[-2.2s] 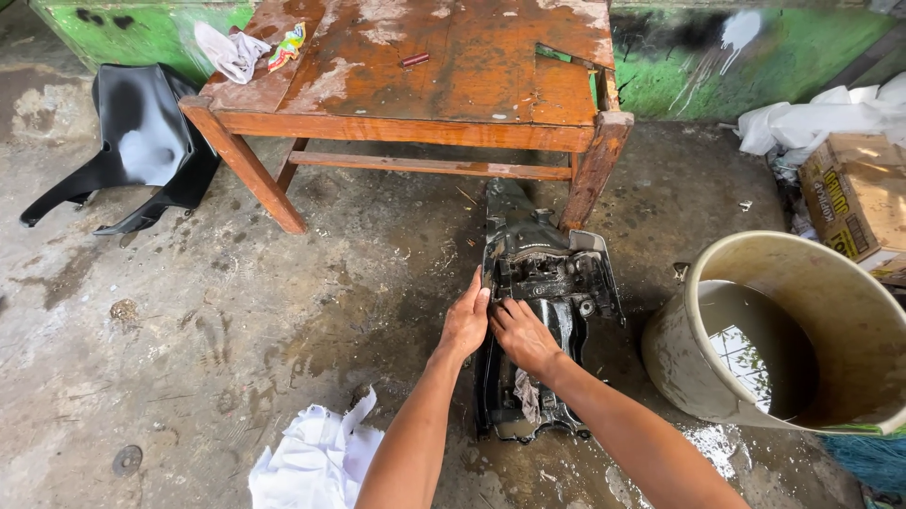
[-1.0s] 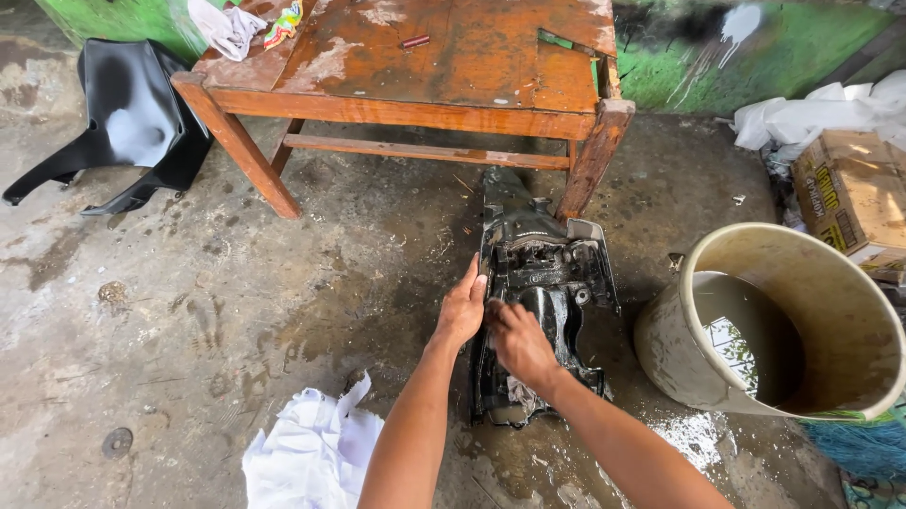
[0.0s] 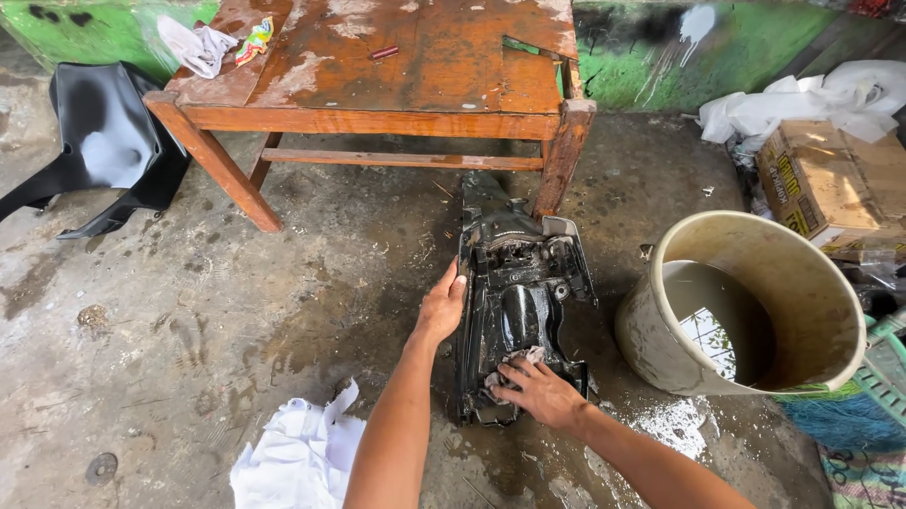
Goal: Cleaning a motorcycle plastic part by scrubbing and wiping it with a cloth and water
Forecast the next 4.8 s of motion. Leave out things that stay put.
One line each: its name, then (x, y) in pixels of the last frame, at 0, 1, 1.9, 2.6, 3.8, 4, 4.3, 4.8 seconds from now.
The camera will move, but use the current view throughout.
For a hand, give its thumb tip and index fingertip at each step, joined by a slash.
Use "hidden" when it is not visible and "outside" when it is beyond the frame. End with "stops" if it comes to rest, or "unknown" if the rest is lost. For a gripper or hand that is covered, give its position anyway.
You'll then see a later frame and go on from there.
dirty gray cloth rag: (512, 370) (471, 273) (469, 266) (467, 280) (473, 308) (466, 337) (468, 327) (466, 389)
left hand: (459, 279)/(455, 258) (453, 277)/(457, 243) (453, 280)/(457, 246) (454, 283)/(457, 251) (451, 295)/(454, 255) stops
right hand: (531, 400)/(496, 387) (474, 306)/(464, 276) (462, 286)/(461, 272) (467, 305)/(464, 281) (471, 331)/(469, 314) (467, 351)/(466, 339) (460, 337)/(460, 334) (470, 407)/(469, 400)

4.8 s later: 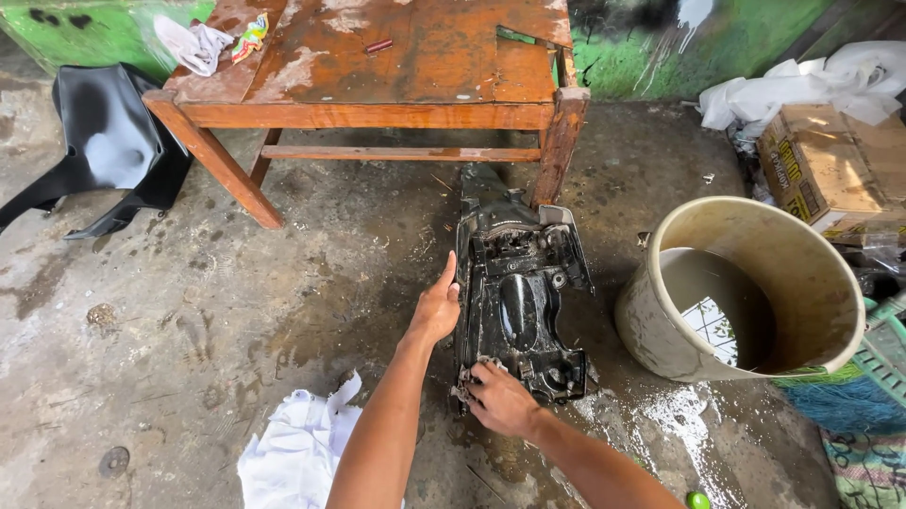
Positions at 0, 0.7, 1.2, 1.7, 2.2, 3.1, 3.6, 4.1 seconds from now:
dirty gray cloth rag: (470, 382) (474, 338) (474, 230) (479, 230) (483, 245) (561, 220) (572, 377) (583, 409)
left hand: (451, 293)/(450, 254) (453, 292)/(451, 253) (457, 295)/(457, 253) (456, 296)/(455, 254) (455, 296)/(454, 256) (468, 283)/(469, 259) (540, 326)/(541, 315) (552, 330)/(551, 319)
right hand: (474, 399)/(473, 392) (470, 331)/(470, 329) (471, 245)/(467, 227) (474, 253)/(477, 223) (493, 278)/(483, 254) (573, 221)/(568, 213) (581, 383)/(577, 376) (649, 290)/(631, 292)

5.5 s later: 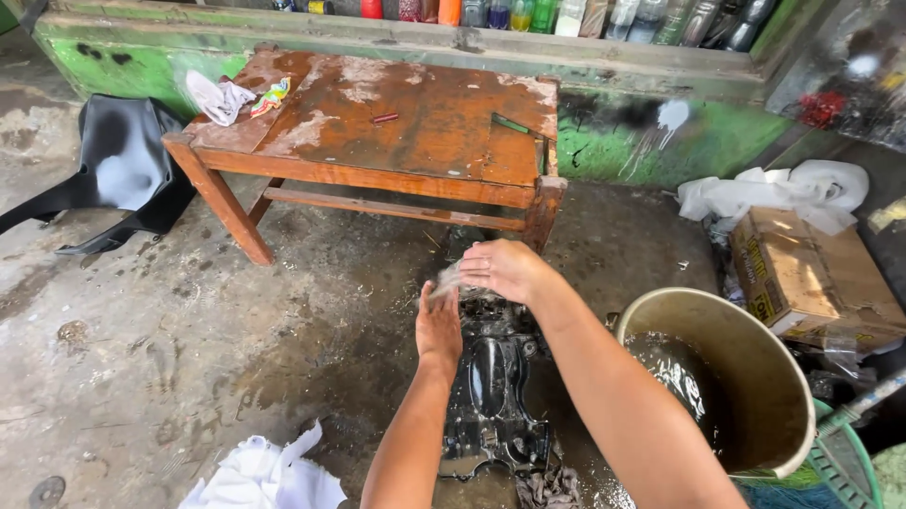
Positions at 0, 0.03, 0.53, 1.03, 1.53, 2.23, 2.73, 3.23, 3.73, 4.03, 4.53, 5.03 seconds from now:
left hand: (451, 321)/(452, 292) (449, 323)/(451, 291) (450, 349)/(449, 328) (454, 315)/(451, 275) (451, 313)/(449, 280) (441, 295)/(438, 289) (441, 311)/(434, 281) (443, 308)/(440, 287) (441, 330)/(434, 326) (433, 323)/(424, 327) (434, 352)/(427, 353) (426, 379)/(417, 365)
right hand: (475, 238)/(468, 252) (475, 240)/(469, 252) (671, 304)/(658, 300) (681, 384)/(676, 398) (525, 241)/(507, 251) (683, 332)/(674, 327) (698, 402)/(690, 408) (523, 276)/(501, 291) (533, 291)/(524, 284) (664, 320)/(656, 320) (668, 381)/(662, 394) (473, 326)/(463, 338)

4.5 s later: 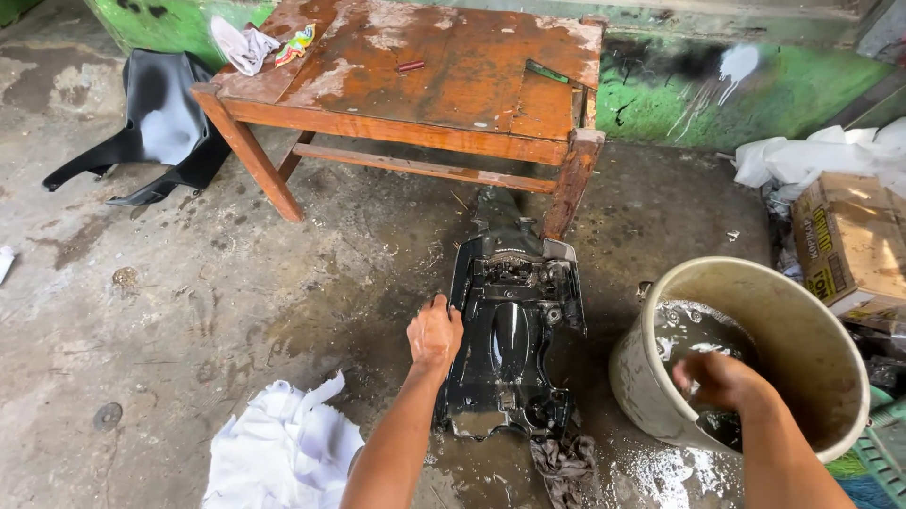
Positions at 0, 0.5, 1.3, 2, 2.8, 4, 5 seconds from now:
black plastic motorcycle fender part: (508, 317) (504, 321) (504, 314) (489, 311) (484, 334) (505, 316) (493, 315)
left hand: (450, 311)/(443, 311) (442, 337)/(434, 323) (443, 327)/(435, 333) (430, 335)/(417, 330) (426, 364)/(422, 359) (483, 380)/(472, 367) (495, 390)/(471, 352)
right hand: (695, 353)/(687, 366) (488, 284)/(478, 297) (713, 311)/(697, 308) (683, 341)/(694, 356) (550, 294)/(531, 314) (724, 321)/(710, 313) (645, 290)/(635, 311)

